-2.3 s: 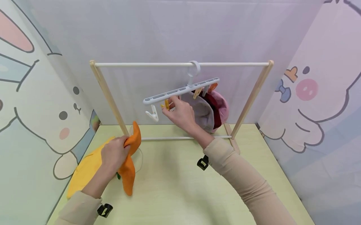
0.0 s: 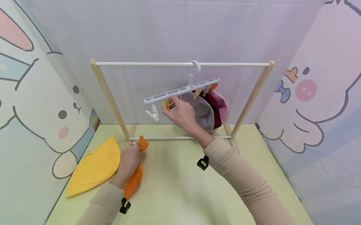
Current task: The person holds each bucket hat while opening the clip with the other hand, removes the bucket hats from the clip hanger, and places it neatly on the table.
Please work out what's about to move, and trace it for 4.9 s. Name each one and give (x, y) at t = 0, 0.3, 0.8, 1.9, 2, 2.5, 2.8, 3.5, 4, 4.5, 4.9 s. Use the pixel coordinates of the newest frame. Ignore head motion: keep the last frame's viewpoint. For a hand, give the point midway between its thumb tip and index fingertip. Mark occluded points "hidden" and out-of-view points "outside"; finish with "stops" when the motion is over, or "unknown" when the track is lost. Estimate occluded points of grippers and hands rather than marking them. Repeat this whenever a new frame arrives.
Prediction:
pale blue clip hanger: (182, 91) (182, 90) (182, 91) (182, 91) (182, 91) (182, 90) (182, 90) (177, 88) (174, 88) stops
left hand: (136, 152) (139, 153) (147, 158) (151, 160) (151, 161) (152, 163) (153, 164) (153, 164) (152, 164) (152, 164) (154, 161)
right hand: (166, 107) (166, 107) (166, 107) (165, 106) (165, 106) (164, 105) (163, 105) (158, 101) (156, 100) (164, 101) (168, 104)

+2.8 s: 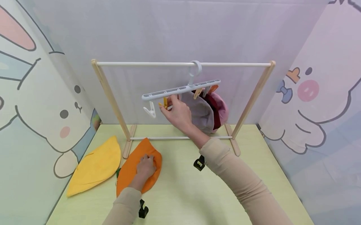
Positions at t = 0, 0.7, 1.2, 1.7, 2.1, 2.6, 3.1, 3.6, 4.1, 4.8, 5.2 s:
gray bucket hat: (201, 115) (201, 115) (201, 115) (201, 115) (201, 115) (201, 115) (201, 115) (201, 115) (186, 118) stops
pale blue clip hanger: (182, 90) (178, 88) (175, 88) stops
left hand: (153, 164) (153, 164) (153, 164) (152, 163) (155, 161) (160, 158) (164, 153) (167, 150) (170, 146) (178, 136) (185, 129)
right hand: (163, 105) (159, 101) (157, 100) (164, 101) (169, 104) (176, 107) (186, 107) (194, 111) (201, 113) (203, 115) (204, 116)

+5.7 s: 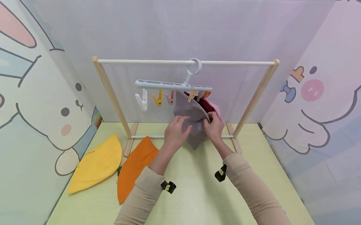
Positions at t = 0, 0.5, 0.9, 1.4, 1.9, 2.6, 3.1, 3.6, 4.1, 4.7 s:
gray bucket hat: (193, 121) (197, 129) (196, 132) (194, 135) (192, 137) (191, 138) (191, 139) (191, 140) stops
left hand: (190, 123) (193, 116) (192, 111) (192, 106) (193, 103) (196, 101) stops
right hand: (207, 117) (207, 120) (205, 123) (203, 126) (201, 130) (198, 133) (197, 134) (196, 135) (195, 135) (197, 133)

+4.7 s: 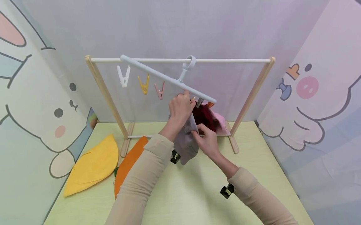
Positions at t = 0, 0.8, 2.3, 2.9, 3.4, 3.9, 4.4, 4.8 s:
gray bucket hat: (186, 141) (187, 150) (183, 164) (183, 166) stops
right hand: (193, 132) (194, 134) (187, 147) (190, 149) (192, 151) (196, 150) stops

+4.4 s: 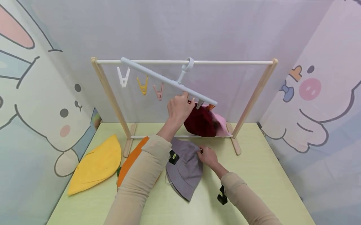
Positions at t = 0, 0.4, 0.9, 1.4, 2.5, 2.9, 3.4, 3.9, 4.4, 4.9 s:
right hand: (199, 152) (200, 151) (200, 151) (200, 149) (205, 132) (210, 126) (211, 124) (210, 122) (215, 121) (220, 119)

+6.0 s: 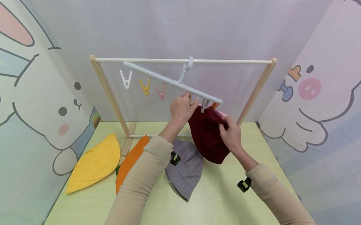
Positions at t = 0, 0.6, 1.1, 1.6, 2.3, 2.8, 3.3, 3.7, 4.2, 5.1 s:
maroon bucket hat: (208, 135) (207, 137) (208, 138) (208, 140) (205, 143) (203, 144) (202, 145) (202, 145) (203, 145) (206, 144)
left hand: (193, 102) (190, 100) (192, 102) (201, 105) stops
right hand: (222, 122) (221, 124) (221, 125) (219, 126) (214, 130) (211, 131) (210, 132) (211, 132) (212, 131) (217, 131)

